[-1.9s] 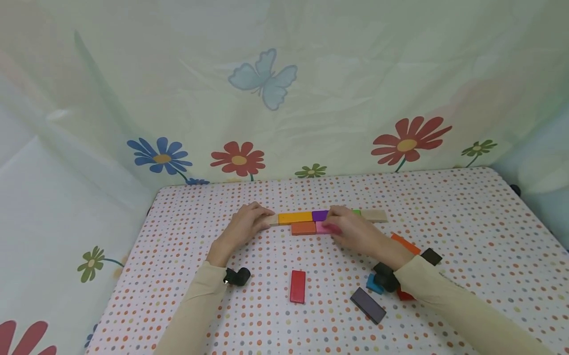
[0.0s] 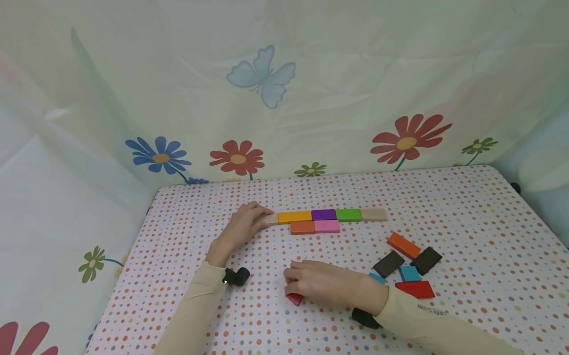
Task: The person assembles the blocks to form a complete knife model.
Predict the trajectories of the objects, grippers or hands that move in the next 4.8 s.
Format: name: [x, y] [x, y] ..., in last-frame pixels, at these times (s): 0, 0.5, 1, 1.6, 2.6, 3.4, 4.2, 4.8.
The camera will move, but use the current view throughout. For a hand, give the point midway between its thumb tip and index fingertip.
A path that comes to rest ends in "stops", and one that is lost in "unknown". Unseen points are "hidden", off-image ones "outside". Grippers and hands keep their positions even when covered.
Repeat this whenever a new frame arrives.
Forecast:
short red block: [296, 293] [318, 278] [334, 231] [328, 234] stops
right hand: [306, 293] [327, 281] [340, 235] [334, 236] stops

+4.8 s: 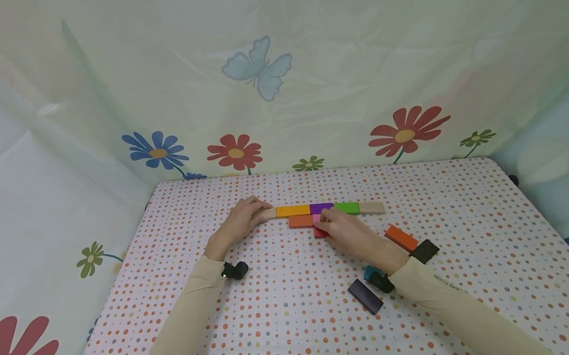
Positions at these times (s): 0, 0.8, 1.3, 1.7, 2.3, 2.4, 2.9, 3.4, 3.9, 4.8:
dark purple-gray block: [365, 297] [365, 297] [365, 297] [364, 298] [363, 300] [363, 299] [320, 264] [302, 231] stops
right hand: [333, 231] [335, 236] [351, 286] [365, 304] [367, 304] [367, 304] [326, 267] [309, 233] stops

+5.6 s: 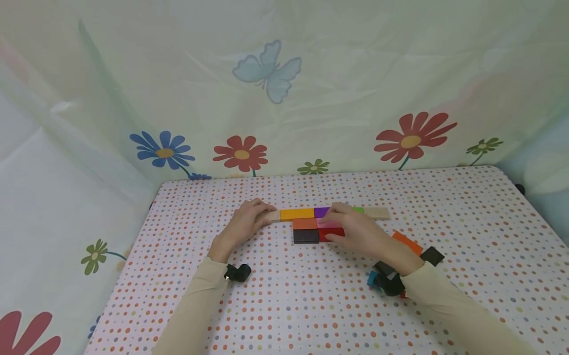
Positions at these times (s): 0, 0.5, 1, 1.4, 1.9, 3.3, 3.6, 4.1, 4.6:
orange block: [407, 243] [407, 243] [407, 243] [407, 243] [407, 243] [405, 241] [405, 240] [365, 230] [312, 244]
right hand: [336, 233] [330, 239] [321, 239] [320, 239] [345, 226] [411, 241] [411, 242] [370, 232] [317, 246]

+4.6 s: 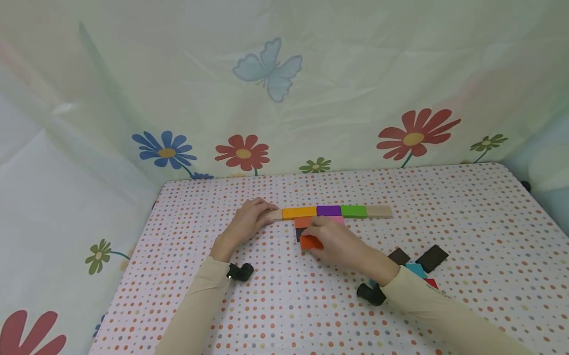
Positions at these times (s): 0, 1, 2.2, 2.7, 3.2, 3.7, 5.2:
dark brown block: [397, 257] [397, 257] [397, 257] [396, 263] [394, 262] [376, 246] [337, 245]
left hand: [288, 215] [288, 215] [306, 218] [325, 235] stops
right hand: [320, 245] [316, 249] [352, 244] [394, 270] [400, 269] [379, 251] [344, 247]

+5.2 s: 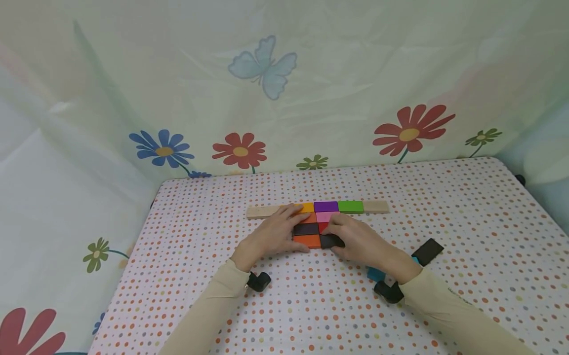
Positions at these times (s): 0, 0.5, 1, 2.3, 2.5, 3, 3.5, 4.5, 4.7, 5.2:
black-brown block: [428, 252] [428, 252] [428, 252] [428, 252] [428, 253] [410, 237] [356, 216] stops
right hand: [341, 243] [341, 244] [342, 243] [428, 255] [436, 258] [414, 240] [364, 218] stops

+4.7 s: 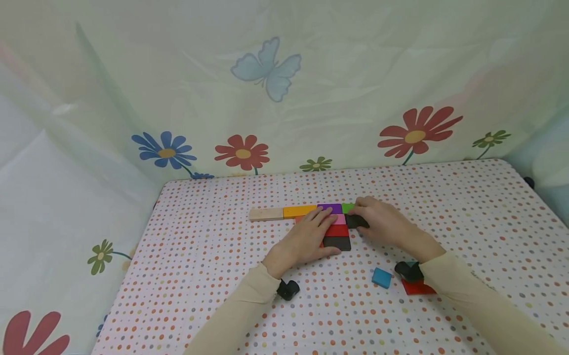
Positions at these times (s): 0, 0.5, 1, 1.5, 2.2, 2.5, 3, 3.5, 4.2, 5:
long red block: [419, 288] [419, 288] [419, 288] [419, 288] [419, 288] [422, 286] [423, 293] [407, 254] [364, 230] [363, 231]
right hand: [367, 222] [366, 223] [365, 222] [365, 219] [419, 288] [429, 291] [427, 295] [411, 258] [369, 232] [368, 234]

